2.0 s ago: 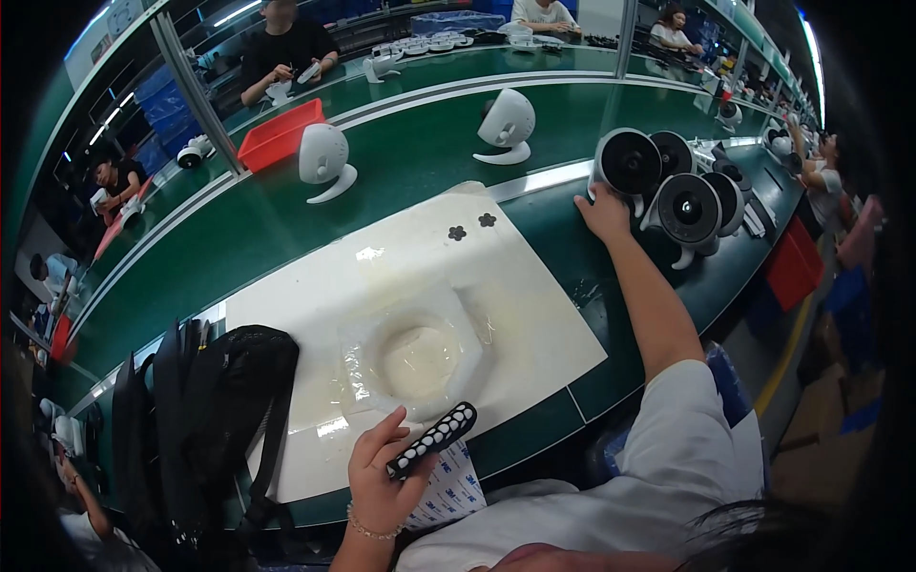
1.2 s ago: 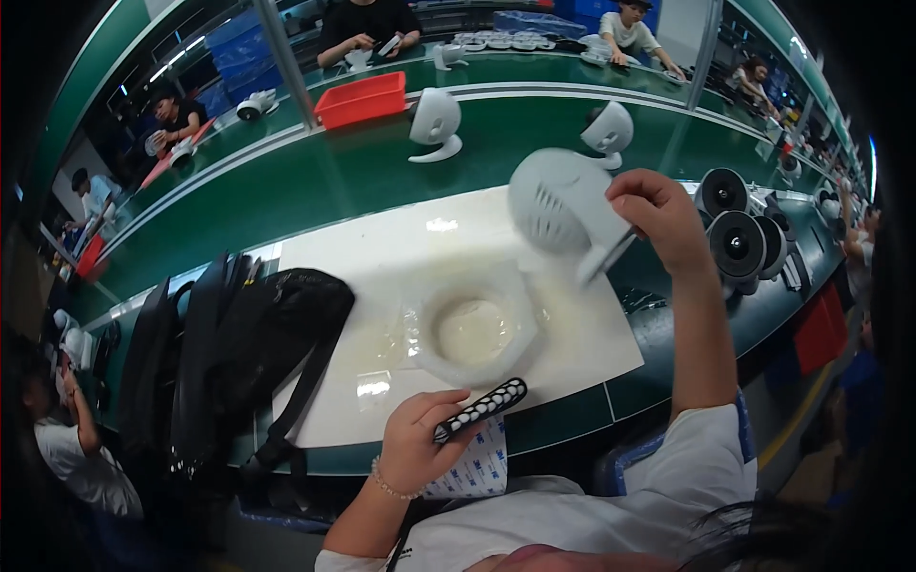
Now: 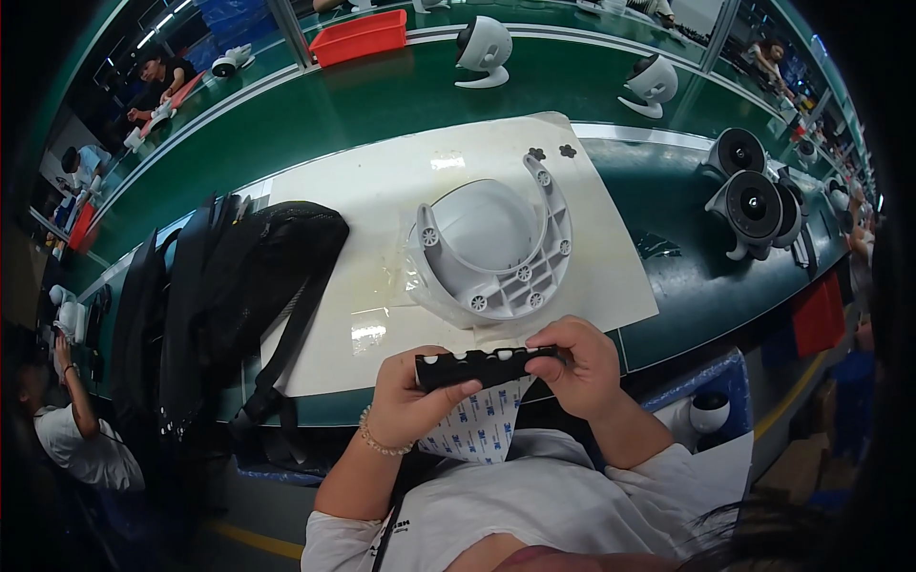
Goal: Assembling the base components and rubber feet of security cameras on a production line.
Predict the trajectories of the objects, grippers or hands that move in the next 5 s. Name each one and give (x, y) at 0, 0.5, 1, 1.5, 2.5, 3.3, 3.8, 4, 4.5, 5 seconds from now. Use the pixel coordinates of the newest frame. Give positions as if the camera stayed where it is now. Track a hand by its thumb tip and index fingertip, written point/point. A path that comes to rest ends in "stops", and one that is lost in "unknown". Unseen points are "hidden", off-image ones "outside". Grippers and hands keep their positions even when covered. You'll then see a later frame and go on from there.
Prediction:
white security camera with curved base: (487, 243) (487, 243) (487, 243) (487, 243) (492, 242) (471, 251) (460, 255) (460, 253) (483, 246) (483, 245)
black sheet of adhesive rubber feet: (487, 369) (487, 371) (479, 376) (489, 365) (508, 352) (513, 351) (511, 355) (507, 360) (504, 353) (500, 350)
left hand: (476, 389)/(465, 370) (475, 385)/(467, 380) (475, 391)/(467, 387) (476, 391)/(471, 381) (474, 375)/(480, 354) (481, 378)/(482, 360) (483, 376)/(484, 358) (481, 380)/(484, 357) (480, 377)/(485, 348) (479, 369)/(481, 344)
right hand: (519, 375)/(531, 344) (531, 371)/(547, 362) (526, 366)/(543, 357) (519, 410)/(519, 421) (560, 210)/(563, 153) (453, 235)/(454, 158) (472, 244)/(448, 190) (486, 272)/(444, 234) (501, 308)/(499, 303) (499, 347)/(495, 301)

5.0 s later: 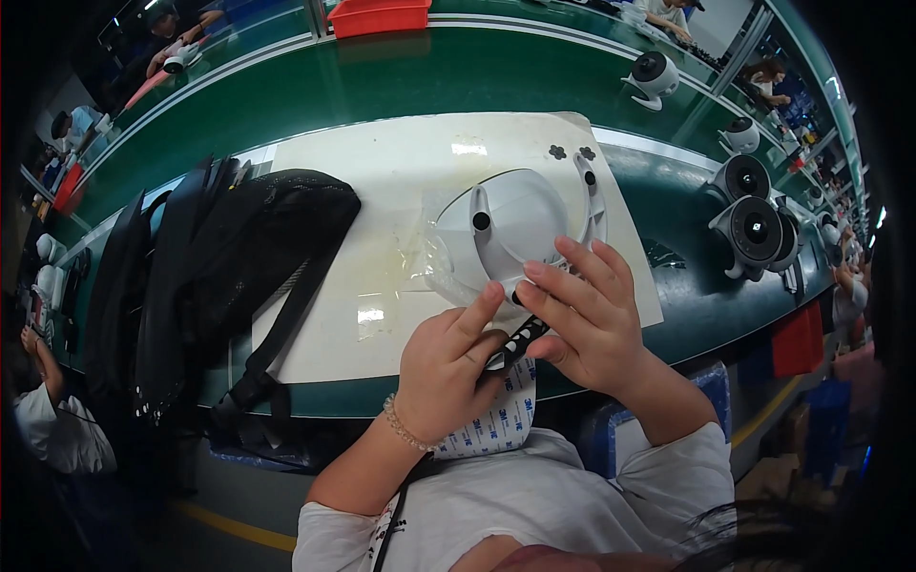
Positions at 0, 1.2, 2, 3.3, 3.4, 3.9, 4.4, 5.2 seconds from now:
left hand: (492, 363)/(500, 338) (482, 367)/(490, 346) (493, 363)/(486, 348) (489, 356)/(477, 343) stops
right hand: (527, 342)/(525, 294) (531, 385)/(557, 393) (576, 284)/(624, 225) (610, 259)/(659, 204) (608, 257)/(648, 202) (591, 259)/(632, 203) (615, 293)/(628, 253) (566, 304)/(565, 300)

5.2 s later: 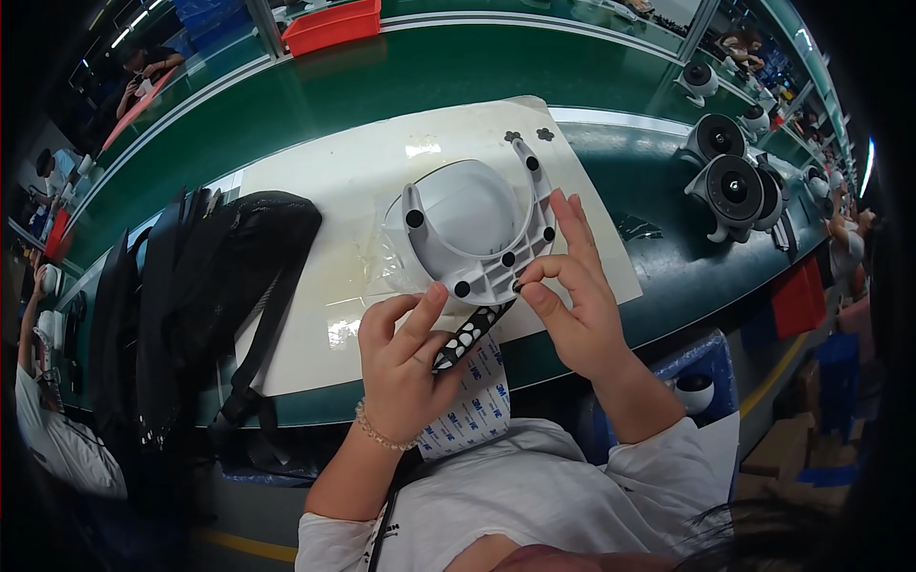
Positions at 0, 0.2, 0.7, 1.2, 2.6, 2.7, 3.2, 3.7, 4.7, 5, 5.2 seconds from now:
white security camera with curved base: (472, 225) (472, 225) (478, 229) (467, 133) (608, 52) stops
white security camera with curved base: (733, 193) (733, 193) (733, 193) (733, 193) (733, 223) (724, 242) (665, 272) (495, 225) (466, 220) stops
black sheet of adhesive rubber feet: (471, 336) (469, 338) (473, 342) (481, 355) (455, 337) (453, 338) (465, 339) (471, 354) (459, 364) (452, 358) (453, 351)
left hand: (462, 350)/(440, 340) (459, 348)/(445, 338) (461, 351)/(442, 341) (452, 378)/(455, 351) (447, 356)/(434, 341) (447, 355)/(433, 342) (455, 355)/(443, 344) (460, 374)/(457, 357) (462, 375)/(457, 355) (472, 376)/(450, 362) (470, 371)/(445, 362)
right hand: (523, 290)/(524, 286) (527, 299)/(526, 284) (515, 298)/(565, 201) (529, 94)/(516, 105) (689, 270)/(694, 262) (663, 301)/(675, 280) (632, 359)/(632, 356) (559, 125)/(531, 138) (490, 366)/(499, 357) (483, 357)/(490, 352) (484, 364)/(496, 365)

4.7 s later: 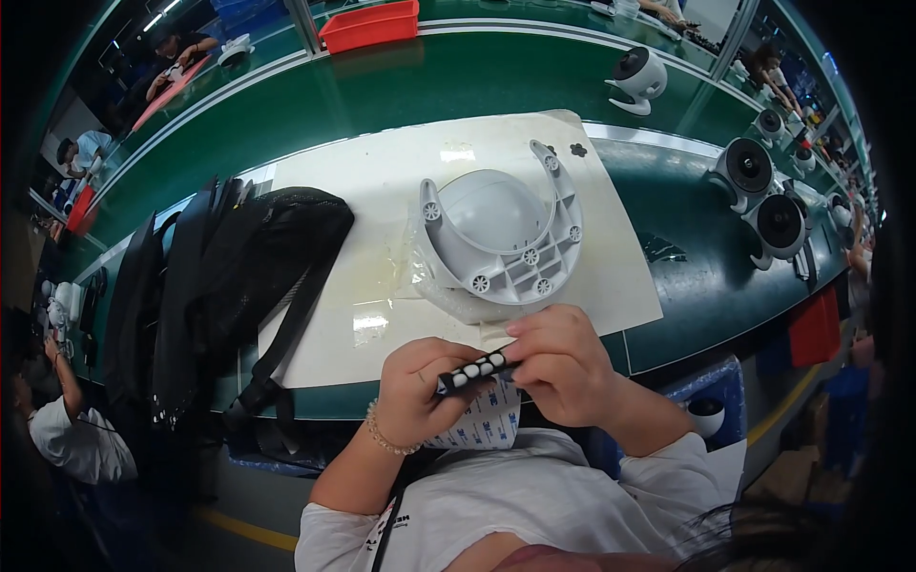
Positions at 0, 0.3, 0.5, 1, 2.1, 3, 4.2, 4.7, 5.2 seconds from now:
black sheet of adhesive rubber feet: (479, 372) (473, 365) (475, 358) (481, 366) (483, 354) (501, 347) (499, 344) (491, 343) (495, 336)
left hand: (481, 382)/(479, 363) (491, 384)/(471, 369) (490, 379)/(466, 368) (480, 386)/(463, 376) (484, 354)/(458, 355) (487, 357)/(469, 347) (493, 354)/(473, 342) (489, 352)/(470, 341) (487, 346)/(469, 332)
right hand: (510, 376)/(520, 368) (504, 366)/(512, 363) (504, 374)/(516, 375) (486, 424)/(475, 430) (567, 180)/(581, 85) (525, 217)/(527, 134) (516, 280)/(512, 246) (503, 302)/(508, 298) (519, 290)/(536, 247)

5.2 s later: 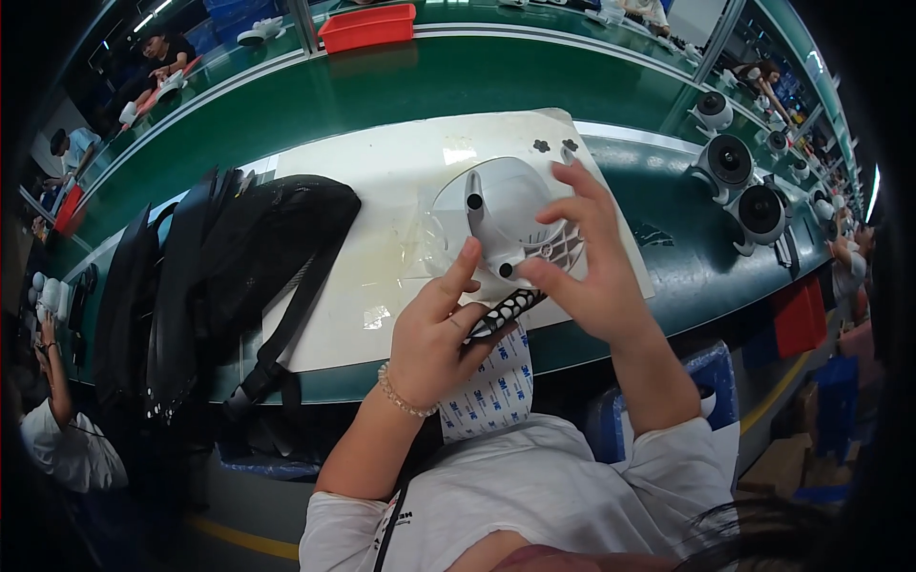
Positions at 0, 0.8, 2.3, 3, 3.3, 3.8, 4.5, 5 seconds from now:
black sheet of adhesive rubber feet: (504, 315) (493, 337) (499, 327) (504, 322) (499, 318) stops
left hand: (495, 325)/(479, 311) (495, 350)/(473, 349) (493, 351)/(470, 341) (493, 335)/(478, 319) (491, 330)/(473, 317) (488, 328)/(469, 314) (483, 331)/(467, 315) (482, 329)/(459, 320)
right hand: (531, 266)/(547, 226) (526, 345)/(539, 328) (532, 340)/(566, 338) (554, 263)/(611, 186) (556, 279)/(569, 249) (580, 274)/(639, 207) (582, 248)/(613, 201) (568, 286)/(580, 265)

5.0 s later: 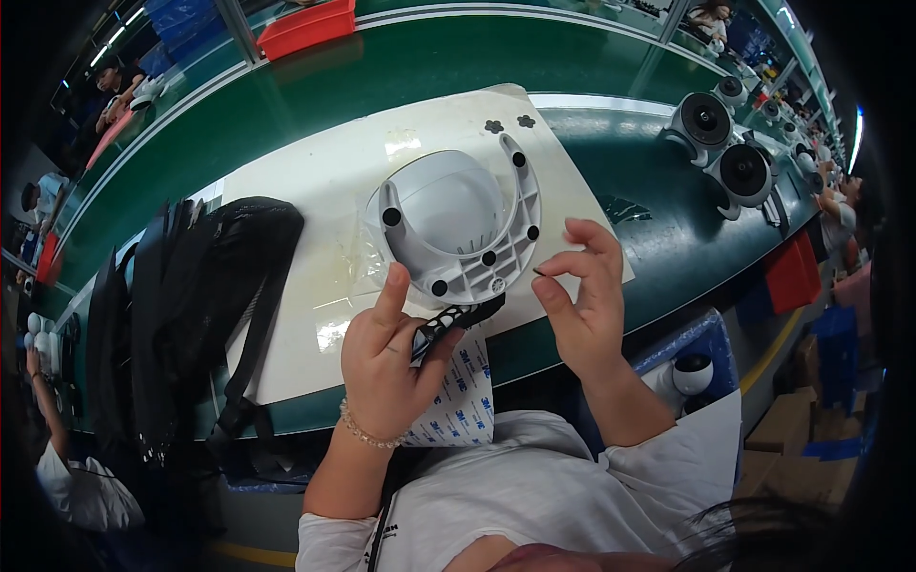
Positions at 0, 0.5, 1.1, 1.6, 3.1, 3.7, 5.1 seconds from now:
white security camera with curved base: (452, 216) (454, 215) (456, 219) (461, 197) (594, 32) stops
white security camera with curved base: (703, 123) (703, 123) (703, 123) (703, 123) (703, 123) (669, 114) (499, 206)
black sheet of adhesive rubber feet: (457, 325) (457, 326) (456, 326) (462, 333) (431, 335) (430, 325) (465, 341)
left hand: (444, 338)/(417, 333) (447, 339)/(418, 337) (447, 337)/(420, 337) (450, 349)/(430, 335) (417, 354)/(407, 321) (422, 344)/(408, 314) (452, 361)/(441, 337)
right hand: (531, 286)/(542, 261) (506, 290)/(506, 284) (523, 298)/(506, 282) (516, 148)/(501, 154) (630, 170)/(643, 177) (631, 170)/(626, 163) (502, 107)/(484, 119)

